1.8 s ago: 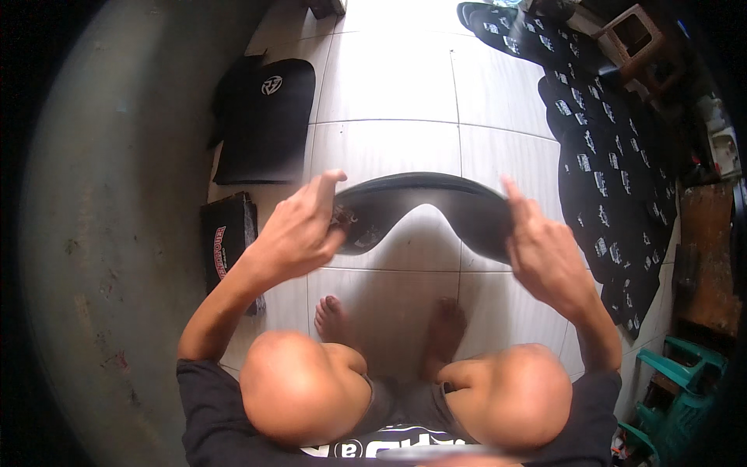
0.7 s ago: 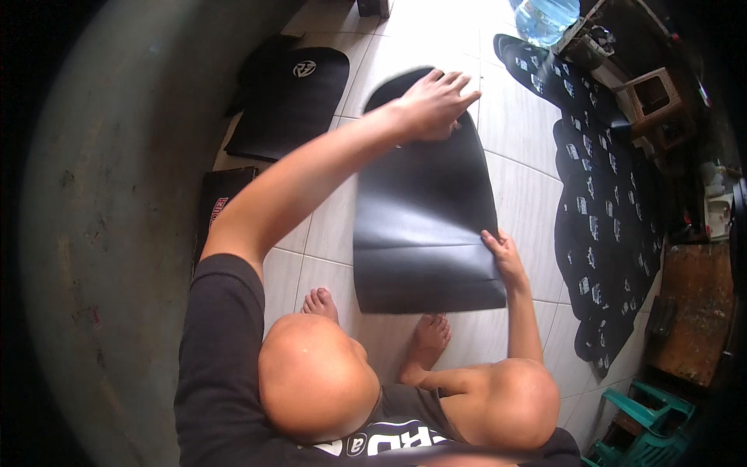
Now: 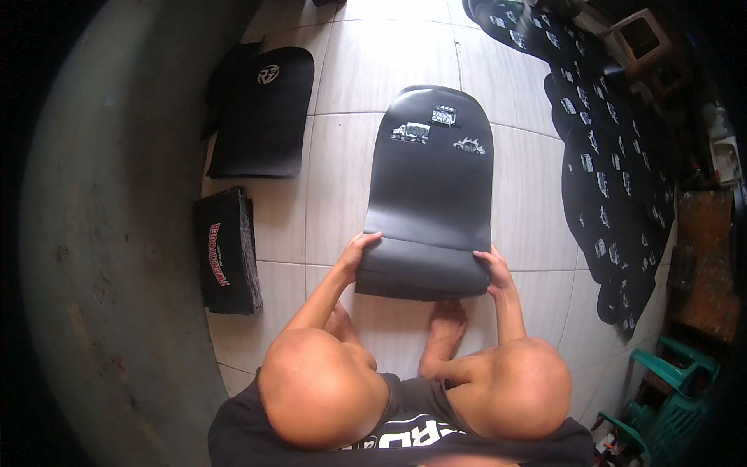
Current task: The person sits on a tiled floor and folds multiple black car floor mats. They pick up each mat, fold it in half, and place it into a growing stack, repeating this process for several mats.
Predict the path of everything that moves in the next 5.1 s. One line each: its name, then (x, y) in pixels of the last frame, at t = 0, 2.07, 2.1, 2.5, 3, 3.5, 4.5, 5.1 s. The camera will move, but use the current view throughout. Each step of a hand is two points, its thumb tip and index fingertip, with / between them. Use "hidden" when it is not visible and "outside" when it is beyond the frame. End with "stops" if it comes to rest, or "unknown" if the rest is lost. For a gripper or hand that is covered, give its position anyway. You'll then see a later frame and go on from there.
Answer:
stack of black printed mats: (430, 187) (426, 198) (424, 197) (424, 190) (428, 193) (450, 177) (497, 170) (471, 186)
left hand: (379, 232)/(385, 238) (390, 241)/(373, 224) (390, 239)/(373, 224) (382, 206)/(372, 192) (404, 172)/(399, 178) (418, 171)/(422, 142) (433, 197)/(420, 164) (407, 182)/(398, 140)
right hand: (477, 250)/(473, 237) (465, 232)/(486, 214) (465, 229)/(486, 214) (468, 203)/(479, 193) (453, 178)/(469, 188) (489, 170)/(497, 145) (521, 227)/(525, 218) (533, 218)/(560, 180)

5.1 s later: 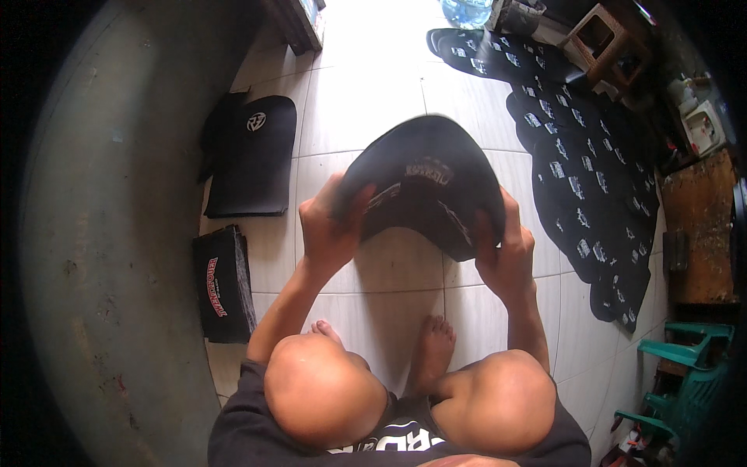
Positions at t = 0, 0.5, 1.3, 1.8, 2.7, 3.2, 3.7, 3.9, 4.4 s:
stack of black printed mats: (418, 196) (422, 201) (384, 227) (401, 249) (400, 249) (408, 206) (364, 230) (321, 277) (315, 309)
left hand: (367, 201)/(355, 166) (374, 191)/(361, 160) (421, 149)/(436, 113) (350, 251)/(323, 243) (348, 225)/(338, 204) (334, 243)/(317, 222) (312, 257)/(306, 250) (272, 309)/(270, 306) (285, 351)/(284, 350)
right hand: (480, 216)/(495, 176) (484, 211)/(491, 163) (470, 195)/(469, 180) (479, 256)/(479, 256) (461, 235)/(459, 236) (479, 260)/(482, 250) (460, 225)/(458, 218) (357, 216)/(362, 209) (347, 212)/(350, 203)

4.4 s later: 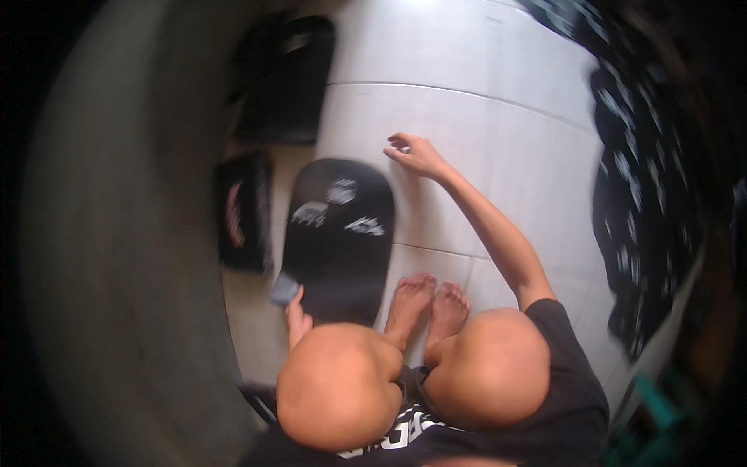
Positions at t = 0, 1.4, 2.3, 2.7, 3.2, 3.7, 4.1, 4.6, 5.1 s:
stack of black printed mats: (338, 245) (347, 216) stops
second stack of black printed mats: hidden (559, 182) (522, 159) (515, 154) (516, 152) (513, 148) (509, 158) (477, 191) (514, 147)
small bunch of black printed mats: hidden (624, 123) (624, 123) (624, 123) (624, 123) (624, 123) (624, 126) (553, 122) (525, 139)
left hand: (301, 284)/(301, 282) (495, 191)/(487, 180) (456, 156)/(443, 155) (446, 148)/(437, 153) (440, 158)/(430, 153) (436, 163)/(423, 152) (442, 172)/(431, 155) (444, 164)/(434, 155) (440, 164)/(434, 157)
right hand: (385, 150)/(391, 139) (534, 194)/(551, 182) (538, 192)/(559, 203) (551, 203)/(574, 206) (564, 187)/(578, 183) (575, 175)/(583, 175) (598, 143)/(605, 122) (507, 155)/(514, 140) (572, 148)/(588, 145)

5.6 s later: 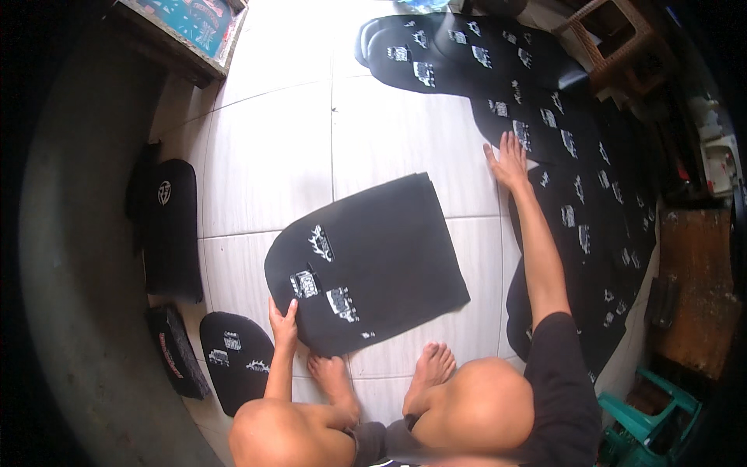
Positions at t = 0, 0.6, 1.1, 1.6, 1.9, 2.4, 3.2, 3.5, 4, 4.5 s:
second stack of black printed mats: (370, 266) (363, 276) (362, 271) (367, 289) (371, 306) (360, 291) (358, 277) stops
black mat with white vehicle prints: (418, 56) (396, 42) (382, 79) (373, 211) (362, 262) (352, 285) hidden hidden hidden hidden
black mat with white vehicle prints: hidden hidden (449, 64) (404, 119) (404, 119) (381, 206) (353, 278) hidden hidden hidden
black mat with white vehicle prints: hidden hidden hidden hidden hidden hidden (367, 184) (347, 201) hidden hidden
black mat with white vehicle prints: hidden hidden hidden hidden hidden hidden (393, 103) (393, 103) (374, 144) (324, 196)
right hand: (482, 146)/(506, 129) (387, 70)/(390, 55) (401, 114)/(398, 112) (361, 347)/(347, 315) (383, 279)/(380, 253) (380, 258)/(380, 231) (403, 179)/(410, 156) (396, 163)/(400, 149) (406, 150)/(419, 128) (407, 192)/(419, 162)

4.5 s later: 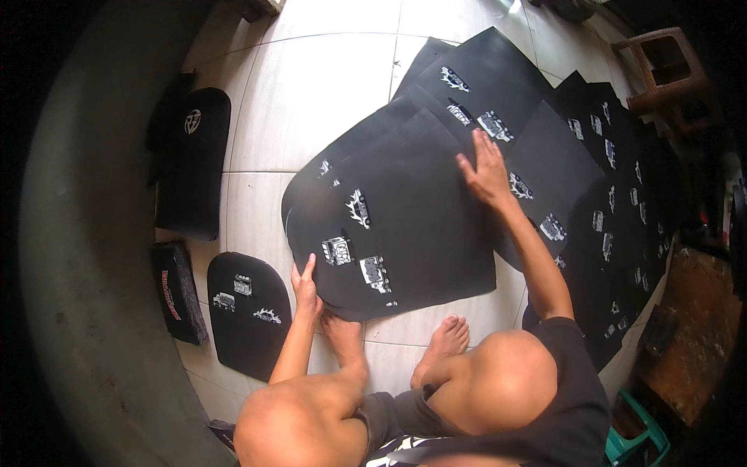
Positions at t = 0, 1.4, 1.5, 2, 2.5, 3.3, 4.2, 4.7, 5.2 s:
second stack of black printed mats: (394, 233) (382, 236) (391, 233) (383, 225) (378, 227) (405, 273) (380, 226) (390, 225) (388, 235)
black mat with white vehicle prints: (484, 88) (451, 108) (392, 205) (383, 211) (376, 215) hidden hidden hidden hidden
few black printed mats: (423, 64) (423, 64) (423, 64) (449, 104) (475, 70) (348, 184) (381, 223) hidden hidden
black mat with white vehicle prints: (551, 187) (551, 187) (551, 187) (551, 187) (551, 187) (551, 187) (532, 187) (397, 241) (390, 251)
left hand: (314, 256)/(311, 248) (303, 263)/(299, 255) (298, 259)/(303, 251) (310, 264)/(303, 256) (314, 274)/(301, 259) (284, 266)/(294, 255) (302, 271)/(300, 260) (311, 264)/(306, 252) (306, 265)/(300, 256)
right hand: (459, 160)/(475, 134) (422, 176)/(416, 157) (360, 269)/(370, 234) (472, 102)/(496, 73) (533, 34)/(530, 21) (441, 104)/(429, 85) (481, 204)/(485, 187) (451, 171)/(460, 146) (469, 195)/(481, 181)

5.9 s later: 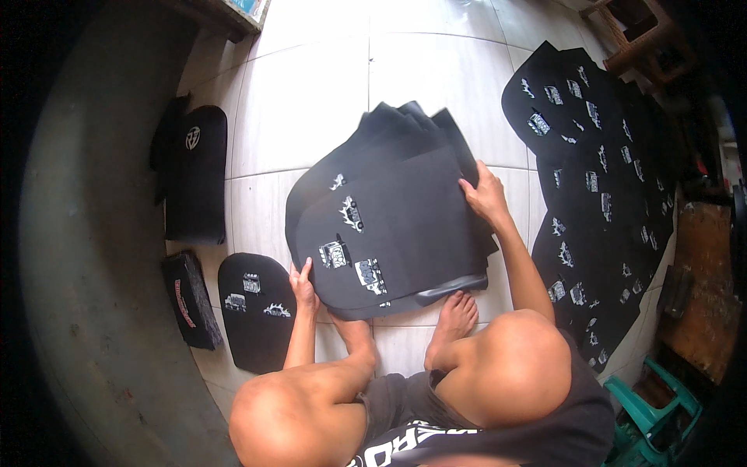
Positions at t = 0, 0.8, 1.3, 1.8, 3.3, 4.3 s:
second stack of black printed mats: (389, 218) (389, 227) (381, 144) (409, 116) (416, 224) (406, 231)
black mat with white vehicle prints: hidden hidden hidden hidden (439, 117) (455, 108)
left hand: (309, 258)/(305, 249) (316, 259)/(318, 248) (300, 218)/(295, 207) (311, 210)/(307, 207) (323, 213)/(328, 191) (347, 200)/(338, 185)
right hand: (463, 180)/(474, 164) (460, 193)/(459, 186) (489, 176)/(492, 171) (504, 212)/(516, 193) (517, 189)/(528, 172) (466, 59)/(444, 38)

